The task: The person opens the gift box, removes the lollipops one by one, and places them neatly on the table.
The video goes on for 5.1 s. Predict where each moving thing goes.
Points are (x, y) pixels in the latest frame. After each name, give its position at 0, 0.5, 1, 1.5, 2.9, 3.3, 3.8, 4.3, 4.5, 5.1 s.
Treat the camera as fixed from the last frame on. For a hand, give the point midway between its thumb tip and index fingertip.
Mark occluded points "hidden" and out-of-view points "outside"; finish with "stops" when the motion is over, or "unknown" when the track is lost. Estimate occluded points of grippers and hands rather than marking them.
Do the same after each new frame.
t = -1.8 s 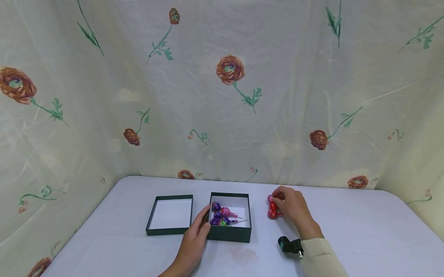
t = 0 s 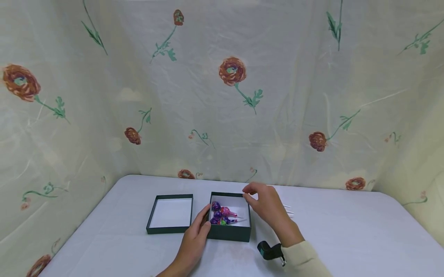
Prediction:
bright pink lollipop: (226, 211) (226, 211) (226, 211) (225, 210) (225, 210) (224, 203) (233, 192) (251, 189) (260, 190) (270, 201)
right hand: (246, 190) (236, 195) (230, 199) (229, 204) (228, 204) (228, 197) (238, 188) (254, 186) (261, 187) (272, 198)

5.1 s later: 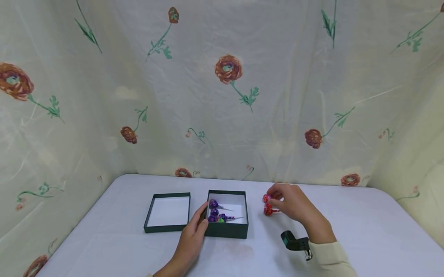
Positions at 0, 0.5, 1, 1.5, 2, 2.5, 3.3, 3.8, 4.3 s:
bright pink lollipop: (267, 199) (269, 207) (270, 212) (269, 216) (270, 218) (269, 218) (271, 219) hidden hidden
right hand: (269, 195) (272, 202) (272, 207) (271, 210) (271, 211) (271, 210) (260, 203) (243, 204) (230, 206)

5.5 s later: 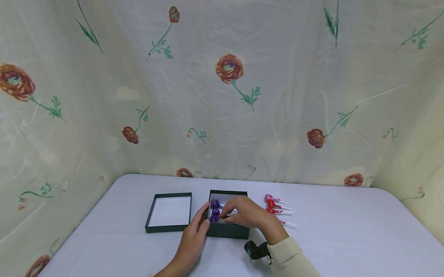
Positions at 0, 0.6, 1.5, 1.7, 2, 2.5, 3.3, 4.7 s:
green and red lollipop: (222, 220) hidden hidden hidden hidden (223, 220) (224, 208) (258, 201)
right hand: (227, 214) (227, 215) (227, 216) (227, 216) (227, 216) (227, 214) (228, 204) (259, 198)

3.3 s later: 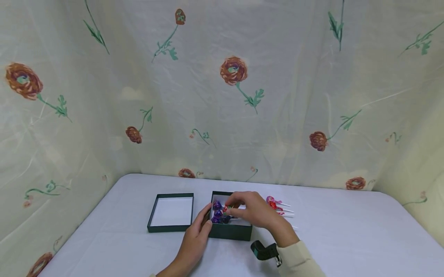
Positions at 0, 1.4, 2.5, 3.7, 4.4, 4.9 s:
green and red lollipop: (226, 209) (260, 203) (272, 220) (275, 230) stops
right hand: (230, 205) (261, 199) (274, 214) (275, 218) stops

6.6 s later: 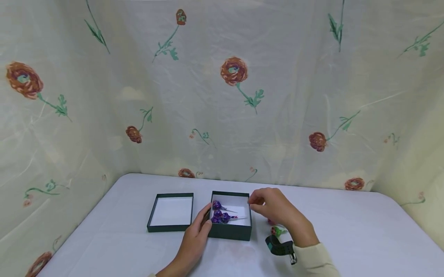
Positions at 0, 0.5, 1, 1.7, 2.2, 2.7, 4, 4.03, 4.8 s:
purple lollipop: (225, 218) (225, 218) (225, 218) (225, 218) (225, 218) (224, 215) (241, 193) (242, 192) (266, 192)
right hand: (252, 201) (234, 201) (228, 204) (229, 210) (229, 212) (228, 210) (244, 190) (245, 190) (267, 188)

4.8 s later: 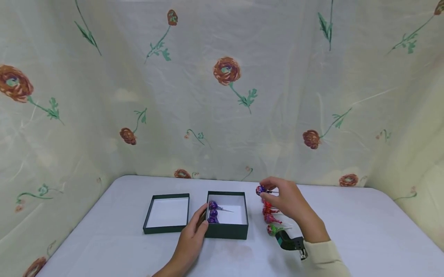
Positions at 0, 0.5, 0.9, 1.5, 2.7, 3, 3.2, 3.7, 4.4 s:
purple lollipop: (261, 190) (275, 189) (282, 192) (283, 199) (283, 202) (283, 203) (282, 204) (282, 204) hidden
right hand: (262, 186) (275, 186) (283, 189) (284, 195) (283, 198) (283, 198) (283, 197) (280, 192) (259, 185)

